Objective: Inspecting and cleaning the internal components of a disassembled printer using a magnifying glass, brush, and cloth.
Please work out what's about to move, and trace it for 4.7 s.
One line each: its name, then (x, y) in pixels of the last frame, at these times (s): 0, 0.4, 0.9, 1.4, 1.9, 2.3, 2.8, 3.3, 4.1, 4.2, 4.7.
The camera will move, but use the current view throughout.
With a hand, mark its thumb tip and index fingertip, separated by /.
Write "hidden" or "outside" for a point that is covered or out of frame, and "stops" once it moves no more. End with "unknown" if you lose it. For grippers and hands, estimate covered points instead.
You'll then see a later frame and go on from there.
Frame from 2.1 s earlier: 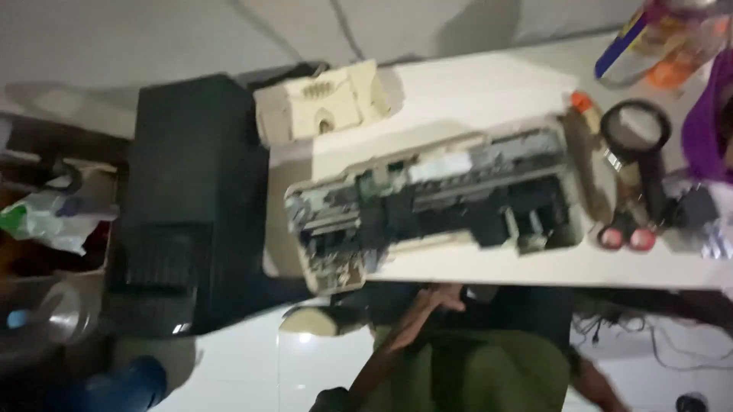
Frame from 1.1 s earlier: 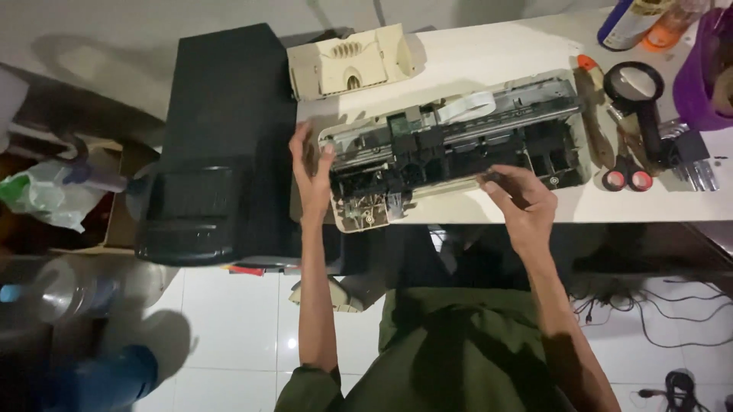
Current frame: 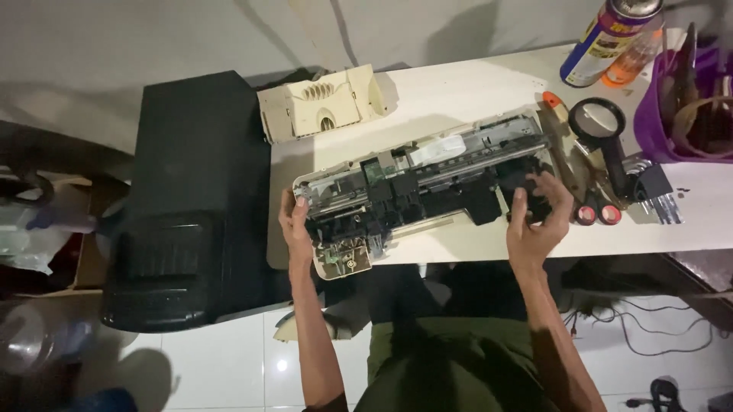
open printer chassis: (421, 192) (414, 172) (420, 171) (430, 166) (438, 163) stops
small black plastic part: (530, 183) (520, 128) (511, 122) (444, 205) (390, 226) (387, 222) (386, 225) (368, 225) stops
left hand: (303, 198)/(290, 182) (308, 198)/(286, 190) (330, 235)/(307, 221) (334, 236)/(310, 218) (370, 230)/(370, 226) (387, 226)/(386, 220) (389, 227)/(384, 224) (371, 226)/(369, 225) (372, 224)/(372, 214) stops
right hand: (522, 189)/(545, 176) (521, 131)/(525, 119) (509, 125)/(515, 113) (443, 210)/(449, 200) (397, 230)/(397, 220) (395, 224)/(396, 215) (396, 228)/(397, 213) (414, 227)/(411, 218) (442, 217)/(440, 210) stops

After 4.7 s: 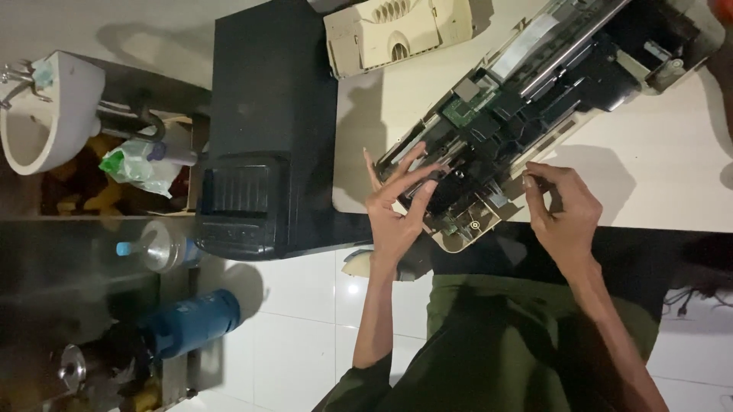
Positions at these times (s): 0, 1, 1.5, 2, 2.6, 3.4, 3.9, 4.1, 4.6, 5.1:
black magnifying glass: outside outside outside outside outside outside (640, 144) (514, 211) (625, 180) (601, 186)
left hand: (436, 179)/(440, 166) (455, 172)/(469, 171) (455, 173)/(469, 173) (455, 172)/(476, 171) (449, 175)/(471, 174) (432, 179)/(432, 166) (415, 196)/(416, 188) (423, 198)/(422, 191) (436, 201)/(416, 178) (428, 200)/(416, 184)
right hand: (530, 178)/(527, 168) (530, 180)/(529, 170) (529, 182)/(528, 171) (529, 181)/(525, 171) (592, 170)/(588, 161) outside (681, 179)/(687, 121) (554, 216)/(556, 202) (638, 197)/(657, 175) (635, 199)/(633, 177)

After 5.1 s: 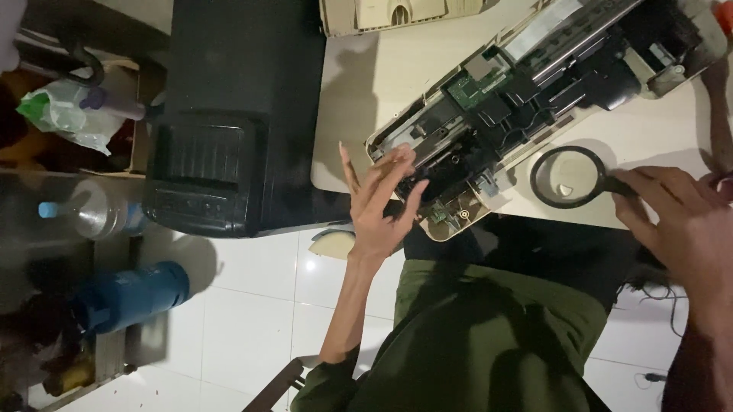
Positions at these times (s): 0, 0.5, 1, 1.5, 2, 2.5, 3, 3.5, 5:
small black plastic part: hidden hidden (381, 160) (381, 166) (375, 194) (365, 179) (375, 184) (362, 183) (364, 109)
left hand: (424, 179)/(416, 160) (418, 181)/(411, 174) (390, 167)/(381, 150) (387, 174)/(378, 160) (381, 199)/(364, 183) (364, 184)/(353, 172) (376, 184)/(370, 176) (364, 186)/(359, 175) (426, 210)/(366, 139)
right hand: (620, 195)/(623, 173) (616, 190)/(622, 166) (612, 193)/(629, 171) (625, 189)/(643, 172) (507, 177)/(493, 174) (476, 163)/(468, 152) (501, 186)/(505, 175) (577, 202)/(571, 222) (602, 189)/(618, 171)

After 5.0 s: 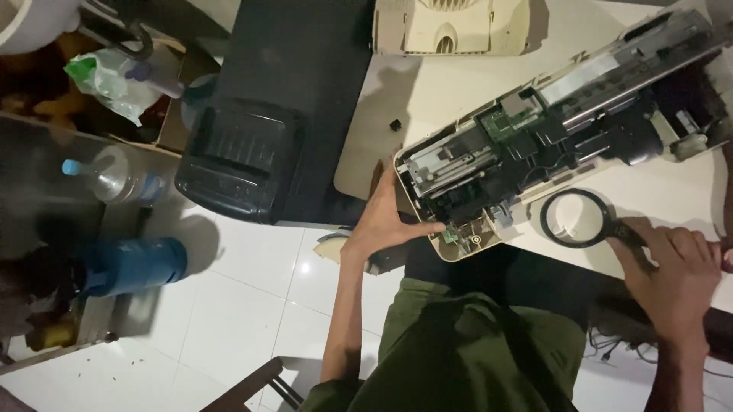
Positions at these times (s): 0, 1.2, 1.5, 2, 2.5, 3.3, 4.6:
black magnifying glass: (598, 224) (530, 230) (511, 231) (618, 193) (640, 233) (537, 284) (730, 95)
left hand: (442, 227)/(396, 151) (442, 225)/(411, 154) (435, 235)/(408, 209) (419, 232)/(423, 218) (440, 247)/(436, 211) (451, 253)/(440, 216) (410, 175)/(401, 165)
right hand: (612, 238)/(629, 223) (547, 240)/(568, 222) (528, 241)/(550, 223) (635, 222)/(647, 205) (639, 253)/(665, 250) (555, 302)/(562, 282) (698, 124)/(710, 122)

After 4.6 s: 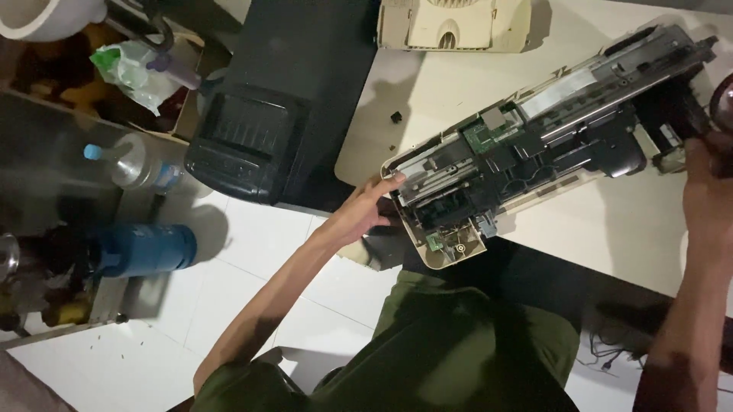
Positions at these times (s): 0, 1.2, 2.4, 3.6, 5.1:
open printer chassis: (541, 147) (552, 143) (531, 168) (528, 174) (524, 177)
black magnifying glass: (723, 114) (732, 131) (674, 184) (685, 192) (504, 298)
left hand: (402, 177)/(398, 166) (412, 201)/(396, 154) (414, 243)/(387, 203) (445, 264)/(409, 228) (447, 264)/(410, 227)
right hand: (692, 141)/(704, 140) (690, 143)/(732, 127) (615, 186)/(602, 197) (629, 195)/(620, 230) (513, 308)/(540, 314)

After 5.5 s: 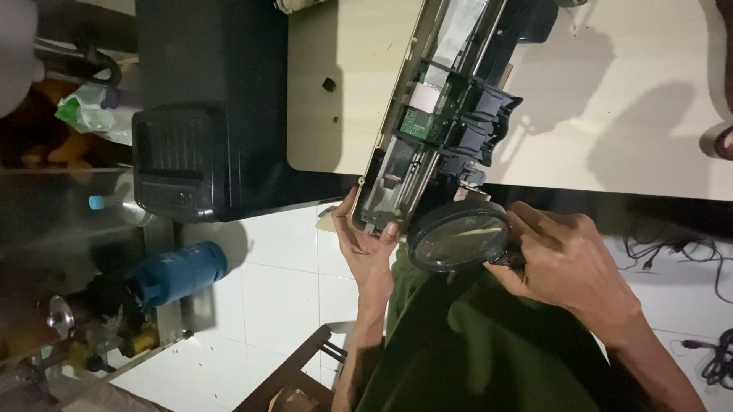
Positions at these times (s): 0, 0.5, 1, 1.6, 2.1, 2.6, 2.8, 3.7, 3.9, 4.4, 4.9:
open printer chassis: (452, 101) (451, 102) (437, 96) (433, 81) (433, 87) (437, 74) stops
black magnifying glass: (474, 240) (471, 240) (575, 163) (646, 61) (649, 49) (624, 56) (634, 58) stops
small black plastic part: (329, 84) (329, 84) (329, 84) (329, 84) (329, 84) (329, 84) (329, 84) (336, 160) (346, 166) (364, 170) (373, 177)
left hand: (393, 226)/(357, 196) (393, 227)/(356, 196) (371, 221)/(349, 188) (363, 208)/(348, 191) (352, 213)/(343, 180) (318, 118)/(305, 103) (314, 88)/(321, 73) (331, 160)/(334, 143) (343, 167)/(343, 151) (360, 177)/(357, 160) (381, 191)/(368, 166)
right hand: (486, 245)/(520, 245) (479, 248)/(507, 234) (561, 206)/(608, 181) (630, 95)/(660, 90) (663, 72)/(675, 98) (628, 87)/(637, 68) (555, 130)/(559, 119) (424, 179)/(425, 169) (391, 197)/(397, 174) (375, 193)/(383, 177) (392, 185)/(397, 173)

